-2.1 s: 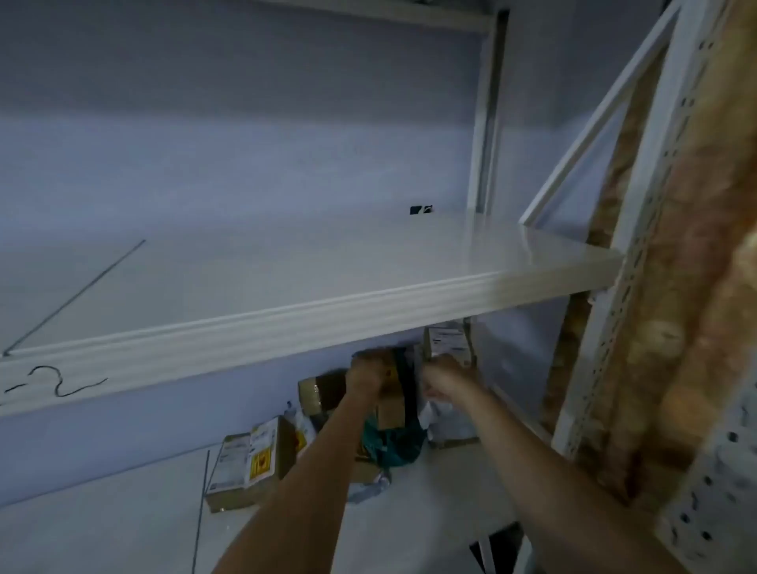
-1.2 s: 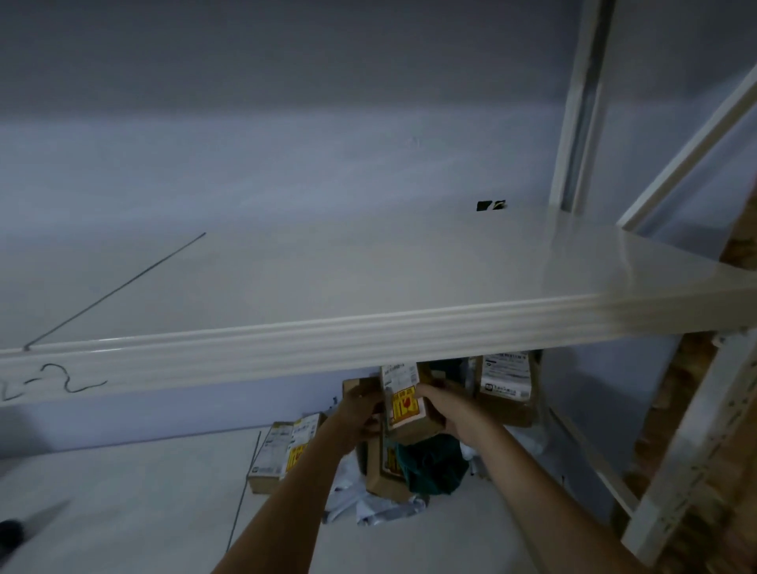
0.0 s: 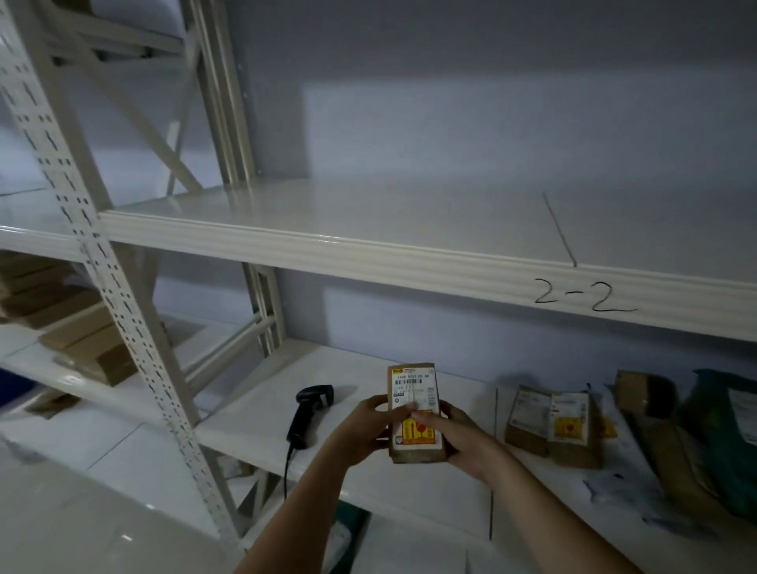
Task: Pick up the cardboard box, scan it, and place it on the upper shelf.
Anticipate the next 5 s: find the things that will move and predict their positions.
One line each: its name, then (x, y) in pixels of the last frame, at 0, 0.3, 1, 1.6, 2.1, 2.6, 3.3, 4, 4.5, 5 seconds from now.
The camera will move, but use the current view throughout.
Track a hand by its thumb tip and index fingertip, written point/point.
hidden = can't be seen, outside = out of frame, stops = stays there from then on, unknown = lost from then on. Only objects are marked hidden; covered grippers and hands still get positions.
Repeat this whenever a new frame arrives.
small cardboard box with white label and yellow sticker: (415, 412) (369, 394) (355, 376) (329, 388) (324, 390) (334, 391) (336, 392) (341, 410) (336, 408) (309, 371)
black corded barcode scanner: (307, 413) (307, 413) (311, 425) (295, 388) (289, 380) (291, 381) (290, 382) (283, 408) (298, 412) (282, 406)
left hand: (417, 409)/(407, 403) (351, 385)/(351, 395) (314, 410)/(297, 410) (290, 382)/(291, 383) (289, 373)/(284, 380) (294, 377)/(290, 383) (296, 380)/(293, 386) (287, 412)/(285, 415) (296, 414)/(295, 416) (297, 358)/(308, 353)
right hand: (409, 418)/(412, 406) (363, 398)/(369, 393) (349, 382)/(353, 375) (325, 390)/(334, 387) (318, 395)/(337, 387) (325, 399)/(350, 387) (326, 401)/(349, 389) (339, 405)/(366, 415) (336, 403)/(361, 407) (327, 361)/(338, 359)

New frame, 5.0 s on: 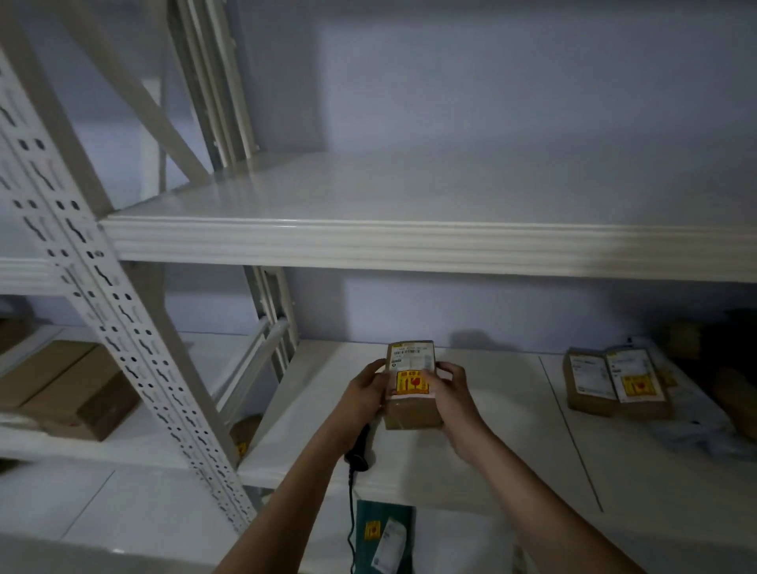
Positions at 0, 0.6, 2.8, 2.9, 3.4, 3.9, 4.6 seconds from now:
small cardboard box with white label and yellow sticker: (412, 385) (354, 348) (263, 140) (265, 140) (266, 138) (262, 144) (262, 144)
left hand: (387, 371)/(396, 362) (348, 358)/(356, 338) (238, 163)/(241, 141) (239, 161)/(234, 130) (240, 157)/(231, 120) (281, 137)/(286, 109) outside
right hand: (420, 367)/(430, 363) (340, 403)/(329, 352) (236, 127)/(249, 141) (249, 142)/(267, 137) (253, 155)/(263, 135) (285, 127)/(304, 88) outside

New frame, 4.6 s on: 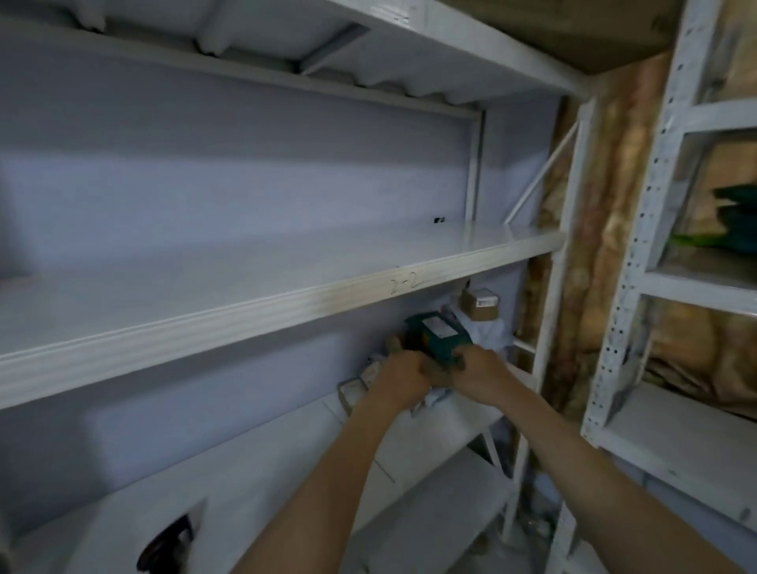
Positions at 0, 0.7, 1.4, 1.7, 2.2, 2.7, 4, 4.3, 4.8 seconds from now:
small cardboard box with white label and yellow sticker: (386, 381) (386, 381) (385, 376) (388, 376) (391, 378) (357, 404) (227, 492) (224, 491) (196, 513)
black corded barcode scanner: (167, 548) (167, 548) (167, 548) (167, 548) (167, 548) (167, 548) (175, 570) (147, 562) outside
left hand: (418, 378)/(425, 388) (411, 390)/(418, 395) (382, 378)/(386, 378) (386, 374)/(391, 375) (394, 377)/(386, 373) (358, 405)/(350, 401) (186, 557)/(164, 572) (158, 553)/(155, 556) (117, 556)/(116, 563)
right hand: (447, 369)/(452, 380) (440, 382)/(439, 381) (395, 369)/(395, 376) (389, 366)/(393, 369) (393, 377)/(387, 378) (364, 401)/(354, 401) (217, 498)/(233, 486) (212, 493)/(232, 481) (182, 530)/(202, 505)

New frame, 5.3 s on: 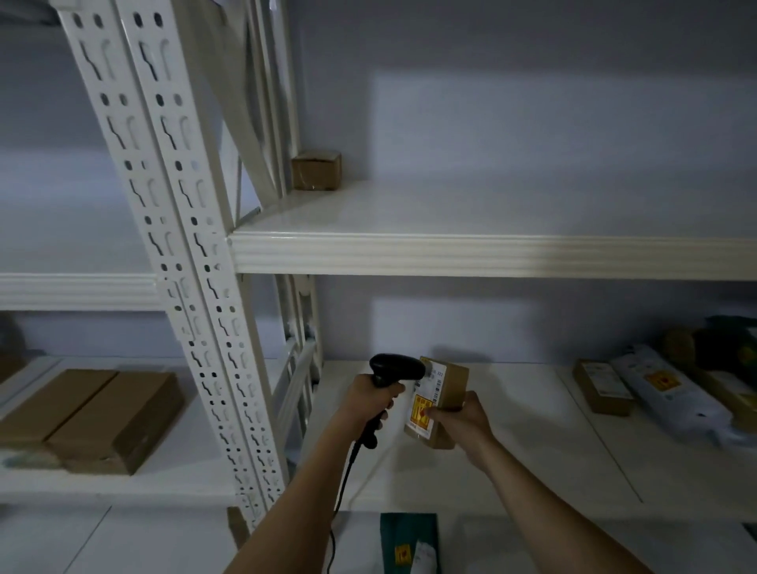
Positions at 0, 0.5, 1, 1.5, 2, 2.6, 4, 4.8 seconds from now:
small cardboard box with white label and yellow sticker: (436, 401) (444, 406) (449, 405) (453, 419) (447, 428) (457, 377) (357, 161) (447, 154)
black corded barcode scanner: (381, 393) (388, 399) (389, 400) (372, 432) (372, 440) (373, 431) stops
left hand: (401, 388)/(395, 397) (408, 393)/(403, 403) (408, 396)/(406, 402) (381, 436)/(374, 443) (377, 448)/(373, 456) (438, 359)/(443, 356) (376, 221)/(369, 162) (421, 176)/(414, 159)
right hand: (426, 412)/(447, 397) (432, 415)/(453, 400) (437, 415)/(456, 401) (447, 419)/(462, 418) (449, 421)/(465, 422) (459, 359)/(451, 362) (392, 231)/(400, 166) (425, 183)/(428, 160)

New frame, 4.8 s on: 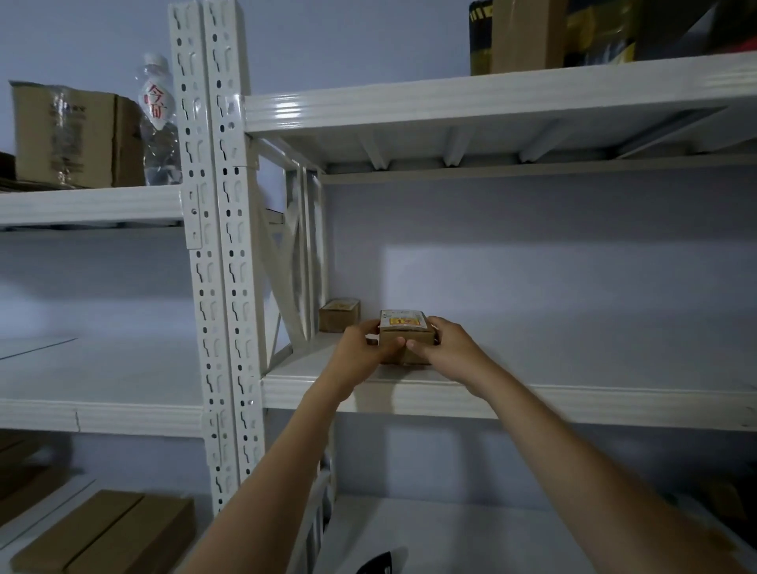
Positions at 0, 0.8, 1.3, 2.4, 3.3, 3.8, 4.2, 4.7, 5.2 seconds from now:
small cardboard box with white label and yellow sticker: (406, 335) (384, 330) (373, 322) (379, 320) (365, 312) stops
small cardboard box with white label: (645, 544) (645, 544) (645, 544) (645, 544) (645, 544) (645, 544) (645, 544) (645, 544) (648, 559)
left hand: (401, 338)/(398, 324) (363, 329)/(364, 316) (346, 314)/(346, 302) (361, 304)/(363, 292) outside outside unknown
right hand: (406, 342)/(411, 322) (371, 328)/(382, 313) (378, 319)/(377, 310) (383, 304)/(392, 284) outside outside (754, 553)/(746, 557) (683, 530)/(682, 542) (666, 542)/(663, 553)

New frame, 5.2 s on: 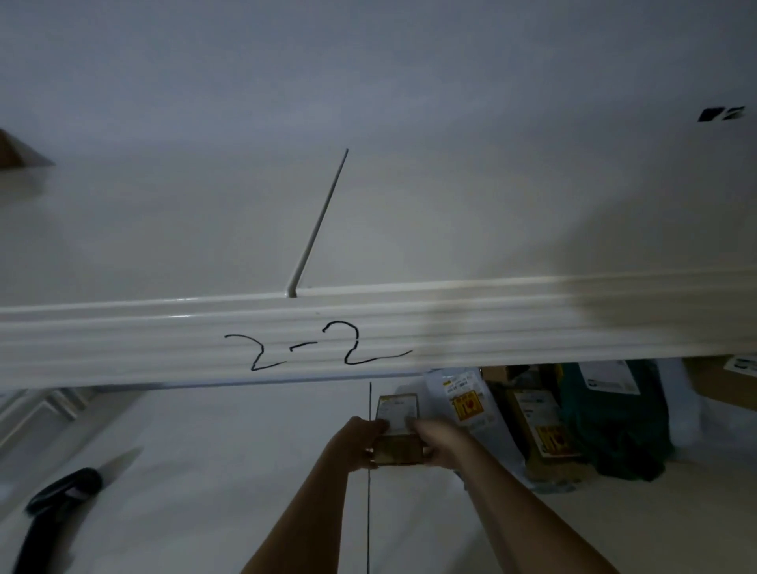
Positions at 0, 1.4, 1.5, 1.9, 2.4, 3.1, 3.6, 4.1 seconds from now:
small cardboard box with white label: (397, 430) (144, 498) (142, 493) (153, 473) (150, 472) (97, 503) (106, 493) (113, 493)
black corded barcode scanner: (53, 515) (45, 519) (51, 516) (77, 522) (86, 510) (35, 491) (32, 496) (42, 497)
left hand: (389, 427)/(384, 437) (14, 550)/(32, 545) (18, 533)/(27, 543) (42, 527)/(21, 538) (38, 521)/(36, 525) outside outside outside
right hand: (404, 421)/(406, 427) (109, 518)/(129, 501) (108, 510)/(126, 495) (121, 483)/(142, 474) (122, 467)/(139, 475) (47, 521)/(82, 504) (52, 519)/(94, 496) (63, 516)/(101, 498)

